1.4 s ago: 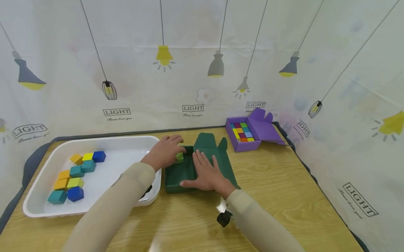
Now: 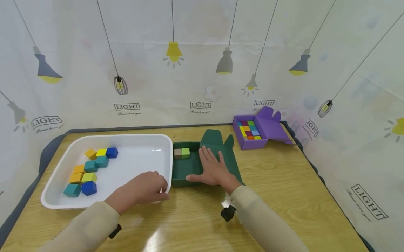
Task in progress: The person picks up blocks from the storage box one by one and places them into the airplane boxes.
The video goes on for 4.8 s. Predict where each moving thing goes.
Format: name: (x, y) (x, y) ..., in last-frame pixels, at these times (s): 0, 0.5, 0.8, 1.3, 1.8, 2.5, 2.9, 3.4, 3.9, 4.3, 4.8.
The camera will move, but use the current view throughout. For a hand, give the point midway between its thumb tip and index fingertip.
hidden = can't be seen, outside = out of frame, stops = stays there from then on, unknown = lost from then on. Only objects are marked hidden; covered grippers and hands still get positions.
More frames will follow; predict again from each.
blue cube: (112, 153) (112, 153) (112, 153) (112, 153) (114, 154) (114, 155) (120, 152) (147, 147) (178, 142) (191, 144) (196, 146)
left hand: (168, 194) (171, 191) (151, 159) (120, 151) (120, 156) (118, 154) (126, 152) (150, 148) (181, 142) (193, 144) (198, 146)

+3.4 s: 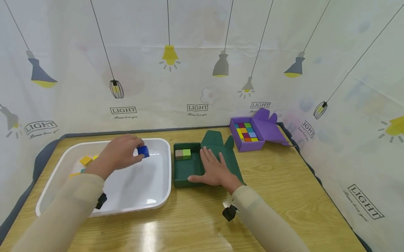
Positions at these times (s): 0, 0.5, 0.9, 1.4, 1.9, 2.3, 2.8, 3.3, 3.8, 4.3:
blue cube: (143, 151) (175, 145) (188, 147) (194, 148) (196, 151) stops
left hand: (147, 151) (178, 145) (190, 146) (195, 148) (197, 150) (198, 151) (196, 151) (183, 144) (135, 145) (104, 161)

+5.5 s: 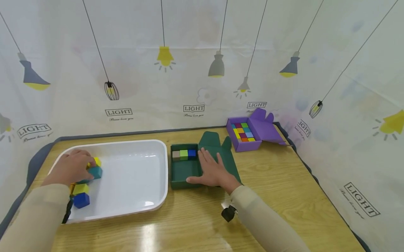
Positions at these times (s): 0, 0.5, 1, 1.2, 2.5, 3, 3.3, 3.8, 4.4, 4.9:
teal cube: (95, 172) (103, 160) (136, 149) (154, 149) (178, 160) (178, 160) stops
left hand: (102, 173) (110, 160) (139, 148) (156, 148) (180, 159) (178, 159) (179, 158) (170, 150) (124, 146) (102, 156)

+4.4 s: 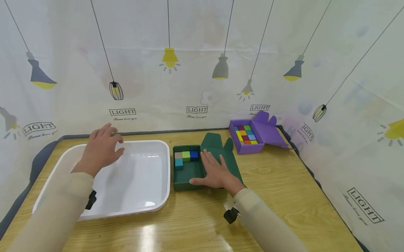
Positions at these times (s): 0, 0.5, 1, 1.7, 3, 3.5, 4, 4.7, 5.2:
yellow cube: (98, 162) (98, 162) (98, 162) (98, 162) (147, 152) (174, 150) (187, 154) (187, 161) (187, 161)
left hand: (127, 146) (105, 155) (102, 159) (102, 159) (149, 151) (176, 149) (187, 152) (189, 159) (188, 159)

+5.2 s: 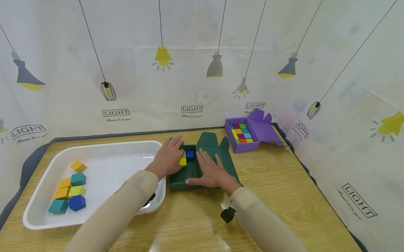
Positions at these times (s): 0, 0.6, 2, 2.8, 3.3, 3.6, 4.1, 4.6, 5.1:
orange cube: (78, 167) (78, 167) (78, 167) (78, 167) (80, 166) (80, 167) (85, 162) (112, 156) (157, 149)
left hand: (184, 159) (183, 157) (123, 149) (87, 165) (81, 167) (80, 167) (87, 163) (114, 156) (156, 148)

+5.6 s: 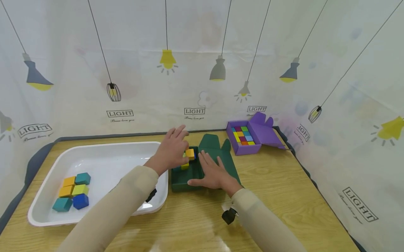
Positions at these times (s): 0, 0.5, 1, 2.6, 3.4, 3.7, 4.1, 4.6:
orange cube: (189, 154) (192, 160) (192, 162) stops
teal cube: (83, 179) (83, 179) (83, 179) (83, 179) (83, 177) (82, 178) (85, 171) (114, 162)
left hand: (188, 153) (192, 159) (192, 159) (97, 166) (88, 176) (87, 177) (90, 172) (117, 162)

